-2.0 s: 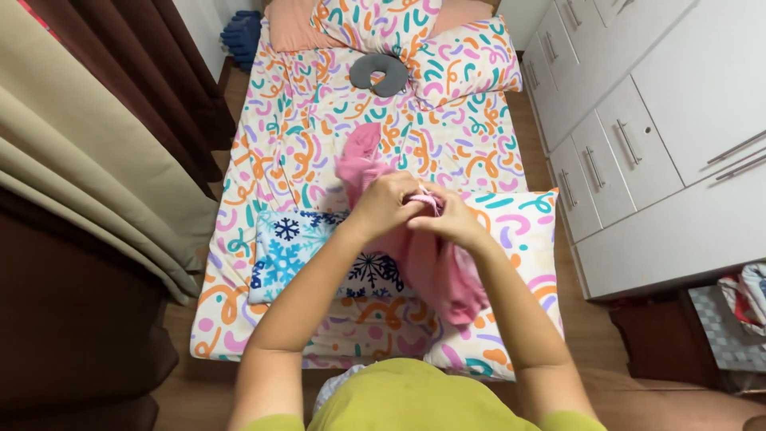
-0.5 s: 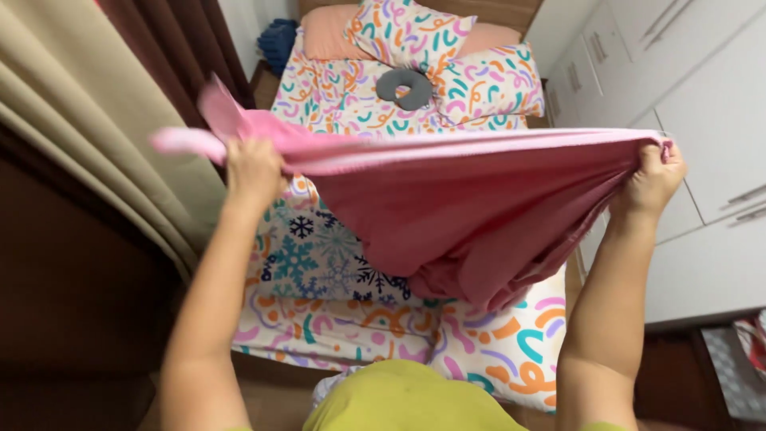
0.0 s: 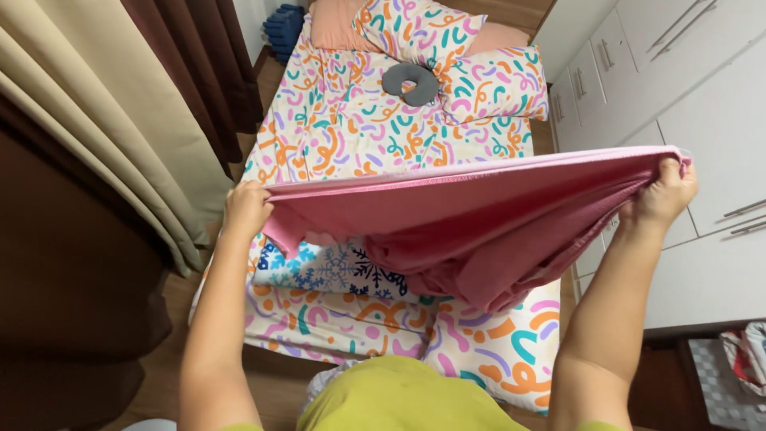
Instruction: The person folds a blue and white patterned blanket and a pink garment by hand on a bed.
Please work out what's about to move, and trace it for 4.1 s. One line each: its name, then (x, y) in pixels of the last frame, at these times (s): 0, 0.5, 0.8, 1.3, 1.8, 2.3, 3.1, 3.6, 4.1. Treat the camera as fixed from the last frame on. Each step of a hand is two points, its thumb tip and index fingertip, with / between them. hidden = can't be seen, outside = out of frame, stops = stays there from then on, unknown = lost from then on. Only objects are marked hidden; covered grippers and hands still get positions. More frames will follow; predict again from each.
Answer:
pink cloth: (473, 227) (458, 239) (381, 219) (412, 246) (424, 268) (422, 268) (516, 286) (463, 224) (438, 236)
left hand: (271, 204)/(272, 198) (220, 216)/(222, 215) (142, 146)/(154, 145) (416, 164)/(439, 147) (502, 203)/(500, 196) (511, 218)/(503, 212) (339, 280)/(342, 268) (248, 105)/(254, 113) (220, 197)/(219, 197)
right hand: (665, 156)/(665, 155) (655, 197)/(652, 195) (604, 147)/(596, 143) (515, 124)/(514, 122) (524, 186)/(526, 187) (516, 218)/(514, 210) outside outside (723, 163)/(715, 162)

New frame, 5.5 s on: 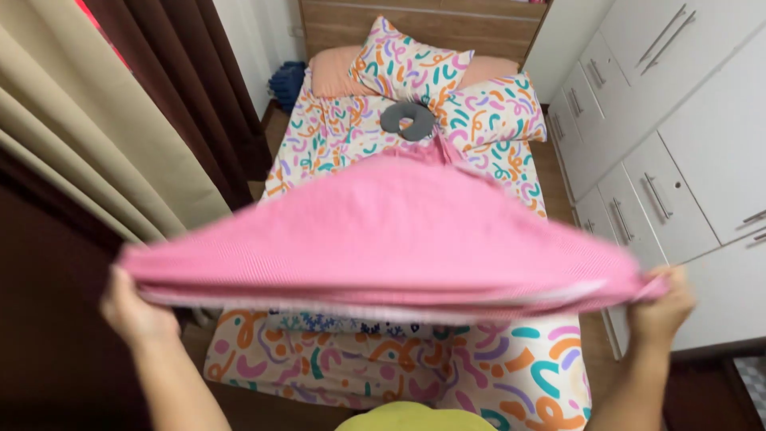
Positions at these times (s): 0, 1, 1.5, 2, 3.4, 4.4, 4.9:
pink cloth: (395, 239) (387, 252) (381, 242) (421, 217) (437, 58) (381, 295) (381, 277)
left hand: (115, 270)/(129, 252) (379, 289)/(382, 274) (398, 296)/(378, 267) (310, 226)/(311, 213) outside (306, 399)/(307, 395) (309, 356)/(312, 350)
right hand: (640, 277)/(642, 281) (426, 294)/(425, 288) (410, 283)/(393, 269) (512, 206)/(506, 191) outside (449, 407)/(443, 405) (446, 362)/(438, 364)

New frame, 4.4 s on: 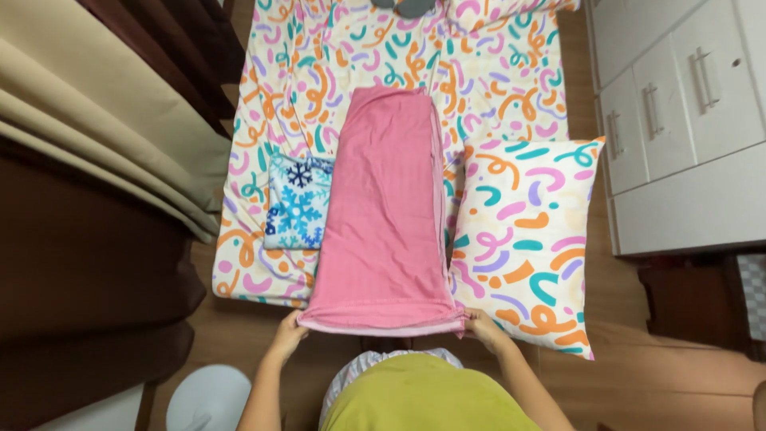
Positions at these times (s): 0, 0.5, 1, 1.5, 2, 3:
pink cloth: (385, 215) (384, 194) (384, 159) (385, 173) (383, 156) (382, 191)
left hand: (315, 319)/(317, 315) (315, 278)/(318, 271) (330, 185)/(325, 182) (338, 239)/(332, 243) (322, 197)/(314, 191) (313, 176)/(309, 173)
right hand: (456, 322)/(449, 319) (453, 279)/(445, 280) (438, 199)/(438, 194) (419, 256)/(415, 237) (441, 211)/(440, 209) (450, 175)/(455, 157)

